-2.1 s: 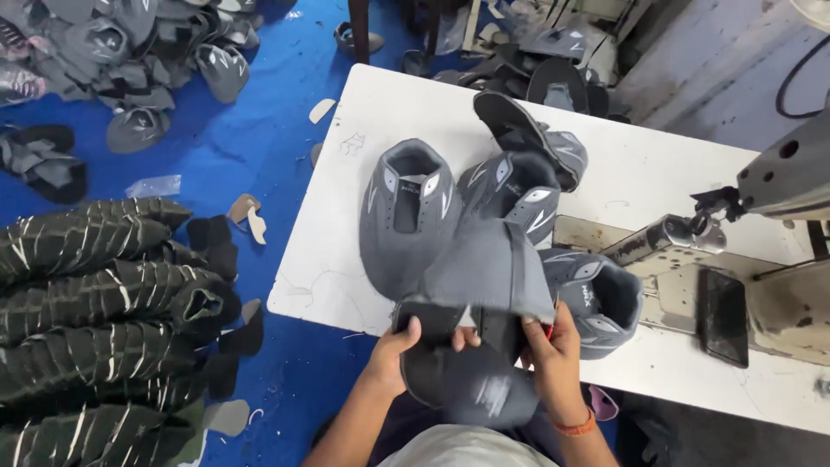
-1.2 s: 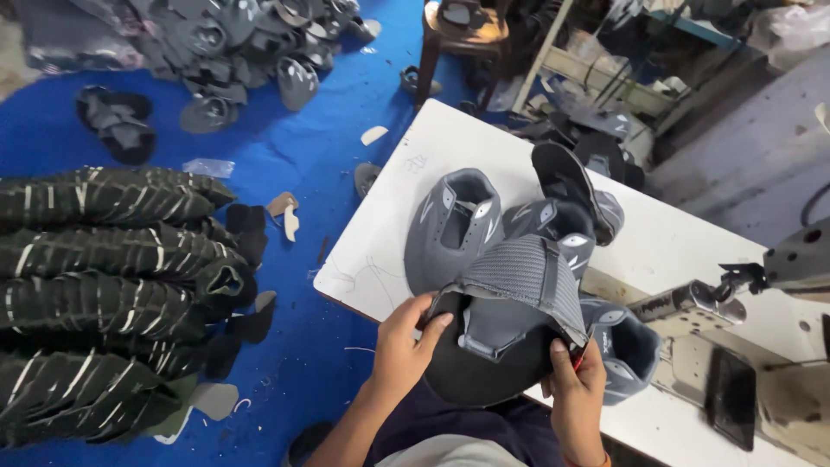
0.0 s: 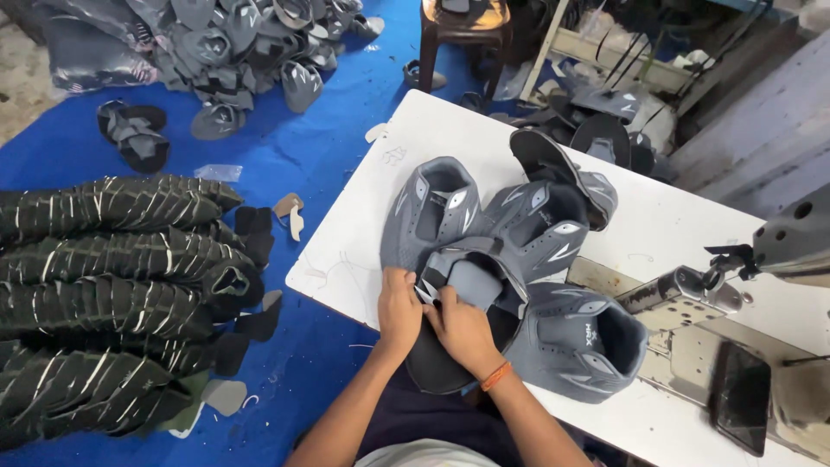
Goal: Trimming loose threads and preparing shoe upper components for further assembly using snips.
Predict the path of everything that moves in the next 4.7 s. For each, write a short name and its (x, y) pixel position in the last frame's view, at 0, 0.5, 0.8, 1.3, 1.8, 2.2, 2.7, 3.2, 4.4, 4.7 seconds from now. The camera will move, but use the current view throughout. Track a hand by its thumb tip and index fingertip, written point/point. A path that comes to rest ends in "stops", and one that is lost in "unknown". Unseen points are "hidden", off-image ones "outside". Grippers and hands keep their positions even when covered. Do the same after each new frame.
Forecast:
grey shoe upper: (428, 218) (428, 218) (428, 218) (428, 218) (428, 218) (428, 218) (434, 246) (423, 262) (428, 258) (422, 264)
red-handled thread snips: (427, 297) (429, 286) (430, 282) (437, 276) (477, 291) (508, 304) (548, 320) (481, 297) (439, 292) (435, 290)
left hand: (411, 274)/(407, 275) (412, 277)/(413, 276) (414, 277)/(414, 276) (389, 267)/(388, 269) (454, 310)/(442, 296) (240, 8)/outside (451, 273)/(455, 258) (444, 269)/(441, 267) (433, 259)/(429, 261) (436, 263)/(431, 271)
right hand: (427, 307)/(444, 298) (429, 295)/(444, 293) (431, 289)/(445, 290) (436, 287)/(448, 284) (500, 312)/(504, 305) (556, 331)/(555, 331) (531, 318)/(524, 314) (487, 302)/(493, 296) (434, 303)/(455, 293) (433, 297)/(449, 293)

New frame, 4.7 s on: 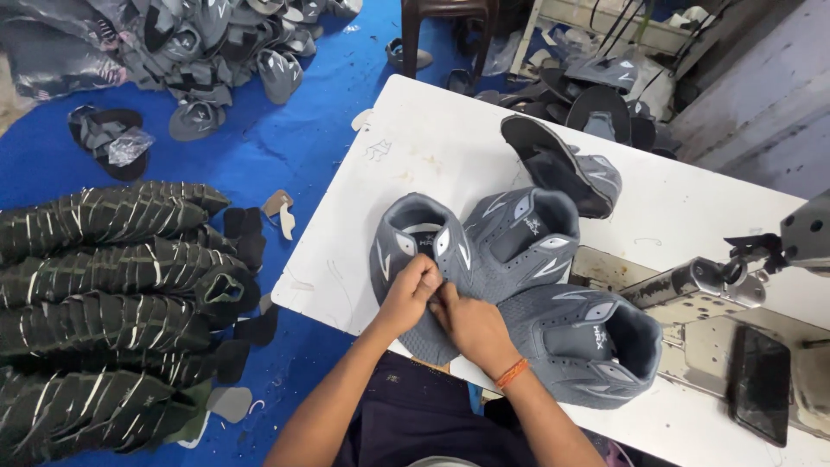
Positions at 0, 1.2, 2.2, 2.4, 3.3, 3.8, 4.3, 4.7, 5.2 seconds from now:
grey shoe upper: (420, 270) (422, 270) (423, 267) (431, 267) (422, 267) (437, 269) (482, 309) (498, 321) (497, 325)
red-handled thread snips: (436, 296) (438, 301) (435, 300) (444, 307) (494, 294) (521, 287) (556, 336) (504, 333) (492, 350)
left hand: (434, 268)/(430, 276) (403, 288)/(400, 293) (423, 301)/(418, 308) (446, 256)/(442, 242) (498, 287)/(497, 266) (434, 290)/(428, 266) (490, 378)/(505, 347) (465, 329)/(475, 313) (467, 334)/(467, 334)
right hand: (434, 304)/(451, 298) (436, 315)/(454, 302) (437, 309)/(452, 303) (438, 314)/(456, 304) (442, 320)/(442, 302) (500, 286)/(496, 279) (556, 329)/(553, 318) (504, 342)/(514, 331) (492, 365)/(511, 350)

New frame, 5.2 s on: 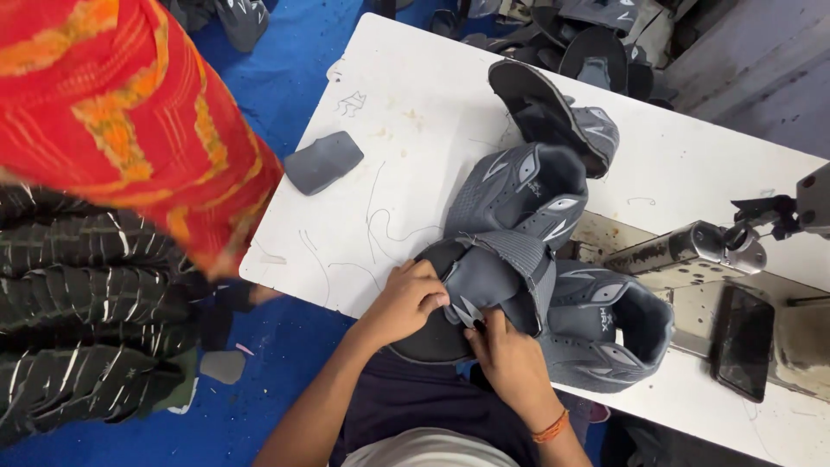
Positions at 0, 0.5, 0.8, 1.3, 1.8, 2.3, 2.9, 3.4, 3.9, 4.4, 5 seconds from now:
grey shoe upper: (473, 293) (472, 293) (471, 294) (472, 296) (472, 291) (481, 290) (431, 267) (466, 309) stops
red-handled thread snips: (468, 318) (467, 320) (466, 319) (468, 321) (453, 304) (470, 310) (546, 320) (462, 287) (440, 294) (425, 302) (420, 293)
left hand: (443, 303)/(443, 303) (447, 303)/(442, 303) (449, 309)/(449, 307) (452, 312)/(448, 312) (430, 284)/(434, 291) (457, 271)/(457, 249) (401, 243)/(400, 243) (404, 276)/(408, 272) (416, 305)/(407, 281) (403, 297)/(398, 299) (406, 305)/(406, 302)
right hand: (468, 333)/(487, 318) (466, 338)/(489, 323) (466, 335)/(488, 323) (471, 330)/(487, 326) (452, 317)/(475, 307) (463, 332)/(483, 314) (525, 315)/(536, 301) (453, 290)/(453, 278) (441, 304)/(449, 283) (425, 316)/(441, 298) (419, 300)/(434, 298)

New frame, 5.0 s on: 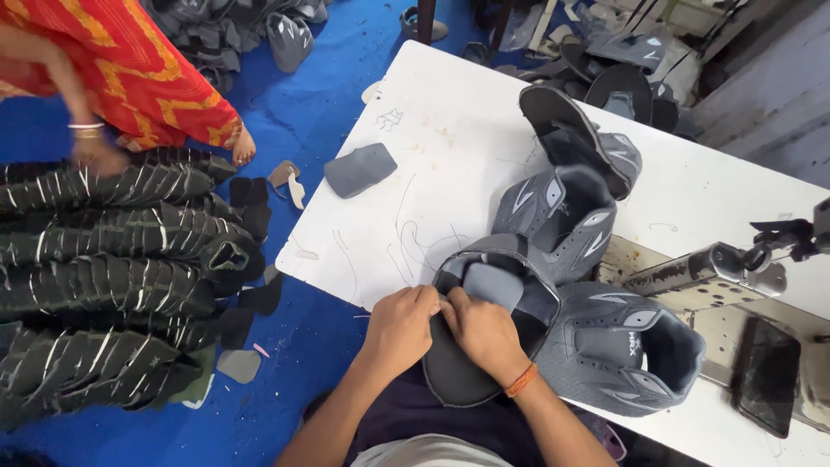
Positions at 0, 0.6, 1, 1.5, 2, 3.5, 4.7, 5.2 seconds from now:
grey shoe upper: (490, 318) (482, 318) (484, 324) (485, 324) (492, 330) (488, 304) (501, 336) hidden
red-handled thread snips: (444, 301) (488, 271) (464, 266) (460, 272) (588, 323) (530, 307) (656, 334) (583, 325)
left hand: (430, 311)/(430, 307) (447, 253)/(458, 249) (435, 246)/(438, 241) (437, 248)/(435, 253) (438, 251)/(434, 244) (416, 313)/(376, 255) (491, 299)/(503, 270) (368, 120)/(357, 84)
right hand: (442, 307)/(456, 307) (485, 283)/(496, 276) (458, 279)/(478, 270) (455, 285)/(475, 280) (571, 315)/(588, 314) (515, 307)/(536, 295) (617, 314)/(632, 317) (567, 312)/(578, 307)

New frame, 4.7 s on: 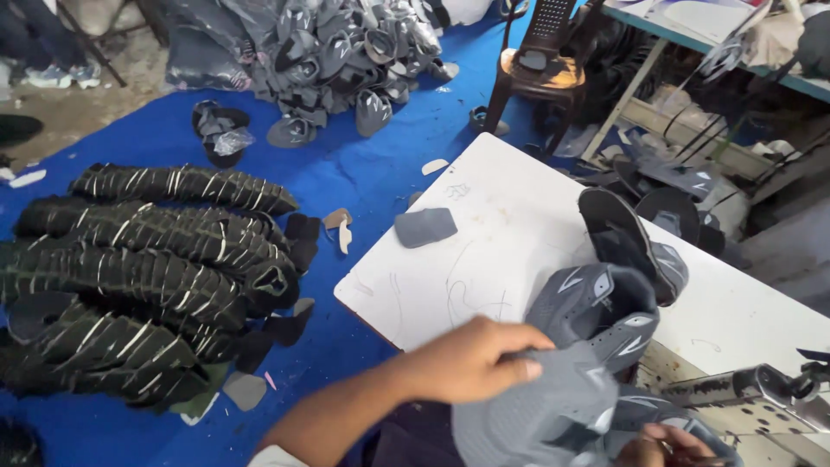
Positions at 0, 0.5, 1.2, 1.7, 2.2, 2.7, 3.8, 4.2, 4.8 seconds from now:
grey shoe upper: (655, 425) (655, 425) (655, 425) (702, 460) (697, 462) (687, 458) (686, 456) (660, 450) (718, 432)
red-handled thread snips: (687, 459) (609, 430) (604, 442) outside outside outside (606, 460) (615, 459) outside
left hand: (533, 369)/(547, 346) (438, 189)/(436, 159) (577, 357)/(589, 344) (575, 446)/(594, 440) (606, 458)/(610, 455) (585, 447)/(600, 455) (594, 436)/(590, 423) (578, 399)/(561, 393) (599, 444)/(606, 420)
right hand: (646, 426)/(662, 434) (592, 412)/(604, 409) (590, 423)/(596, 412) outside outside outside outside outside outside

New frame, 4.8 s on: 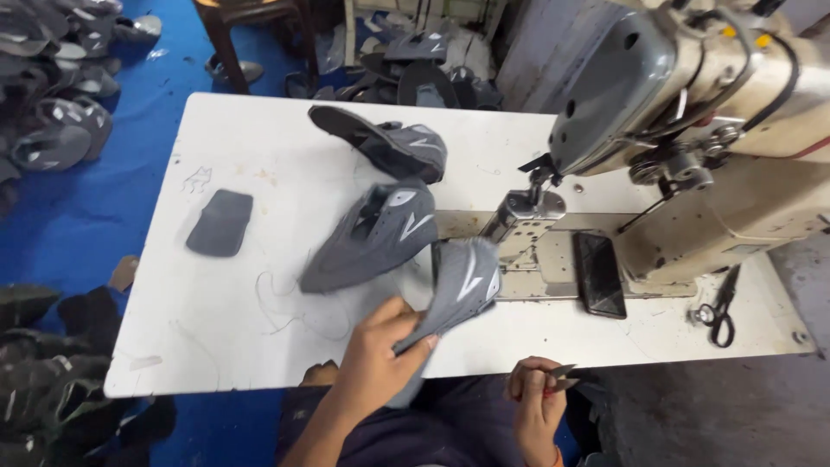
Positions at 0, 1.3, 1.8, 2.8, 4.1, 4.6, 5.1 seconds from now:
grey shoe upper: (447, 305) (432, 324) (428, 325) (422, 325) stops
grey shoe upper: (371, 236) (392, 240) stops
red-handled thread snips: (559, 380) (436, 353) (424, 352) (412, 347) (407, 338) stops
left hand: (434, 341)/(432, 317) (408, 344)/(405, 345) (409, 341)/(403, 341) (381, 335)/(385, 330) (393, 339)/(391, 324) (395, 331)/(387, 334) (392, 339)/(385, 337)
right hand: (534, 371)/(525, 363) (446, 364)/(452, 351) (426, 363)/(440, 358) (411, 358)/(431, 342) (405, 352)/(427, 346) stops

